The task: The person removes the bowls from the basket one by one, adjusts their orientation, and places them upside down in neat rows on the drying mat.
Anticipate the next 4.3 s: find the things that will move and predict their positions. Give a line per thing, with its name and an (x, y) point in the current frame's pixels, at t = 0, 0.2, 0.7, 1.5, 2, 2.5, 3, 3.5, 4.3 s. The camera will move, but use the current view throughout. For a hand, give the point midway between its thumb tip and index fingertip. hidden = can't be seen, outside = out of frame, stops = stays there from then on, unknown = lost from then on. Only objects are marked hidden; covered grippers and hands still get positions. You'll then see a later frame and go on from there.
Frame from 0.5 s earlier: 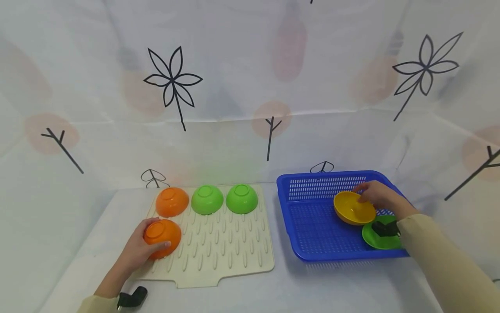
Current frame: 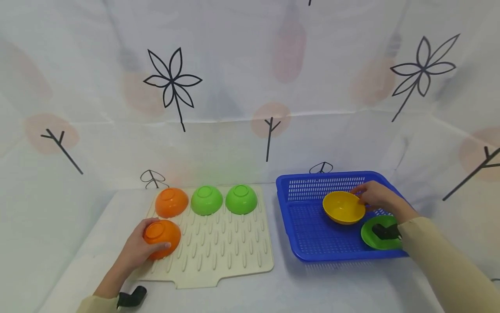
yellow plastic bowl: (344, 208) (342, 205) (335, 199) (306, 204) (289, 216) (269, 226) (261, 229) (258, 232) (253, 232)
right hand: (364, 201) (362, 198) (354, 190) (325, 195) (307, 205) (289, 214) (281, 217) stops

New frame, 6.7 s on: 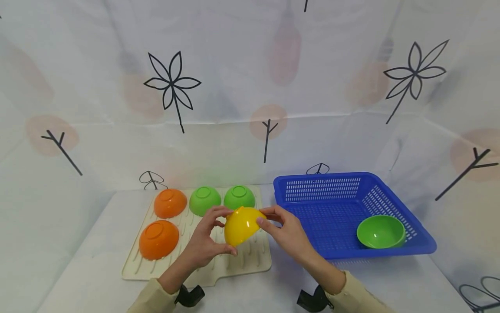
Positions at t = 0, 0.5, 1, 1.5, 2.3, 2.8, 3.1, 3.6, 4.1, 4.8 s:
yellow plastic bowl: (245, 226) (243, 228) (242, 229) (239, 228) (238, 231) (231, 238) (224, 237) (214, 235) (206, 234) (200, 236)
left hand: (243, 230) (242, 225) (245, 229) (244, 228) (241, 229) (233, 234) (228, 234) (218, 232) (210, 230) (205, 229)
right hand: (265, 217) (263, 219) (263, 220) (262, 223) (255, 230) (249, 234) (243, 233) (237, 236) (229, 238) (220, 244)

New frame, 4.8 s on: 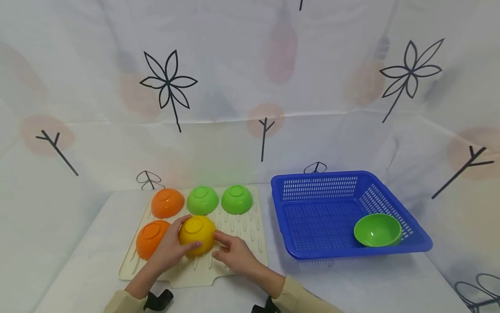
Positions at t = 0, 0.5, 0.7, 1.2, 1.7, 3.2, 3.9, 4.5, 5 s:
green plastic bowl: (378, 230) (378, 230) (378, 230) (378, 230) (378, 230) (378, 230) (373, 231) (370, 231) (364, 221)
right hand: (218, 244) (218, 246) (218, 245) (222, 241) (238, 220) (369, 195) (383, 213) (384, 217) (381, 209)

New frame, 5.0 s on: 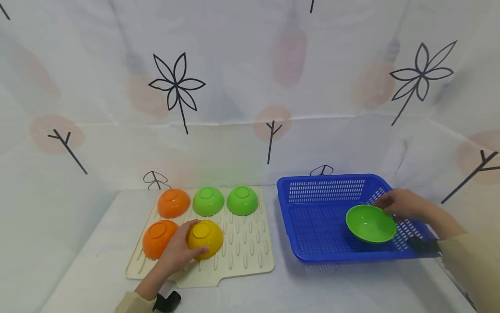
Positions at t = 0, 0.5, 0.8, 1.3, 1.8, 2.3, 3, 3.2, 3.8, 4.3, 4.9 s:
green plastic bowl: (371, 224) (360, 211) (354, 206) (337, 208) (317, 220) (299, 228) (266, 233) (262, 232) (257, 233) (256, 231) (253, 228)
right hand: (388, 212) (380, 203) (376, 201) (359, 202) (338, 212) (319, 217) (288, 221) (285, 222) (279, 221) stops

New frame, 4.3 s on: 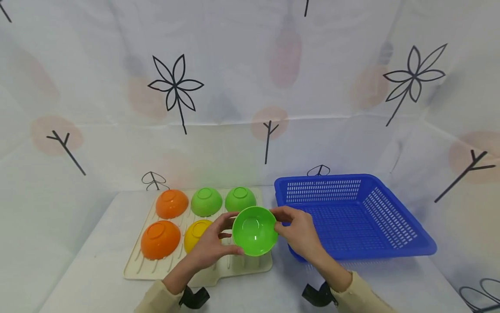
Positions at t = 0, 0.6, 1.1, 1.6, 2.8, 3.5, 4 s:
green plastic bowl: (255, 231) (253, 229) (250, 227) (248, 228) (246, 229) (245, 228) (242, 229)
right hand: (278, 220) (277, 219) (273, 216) (271, 218) (268, 218) (266, 219) (256, 226)

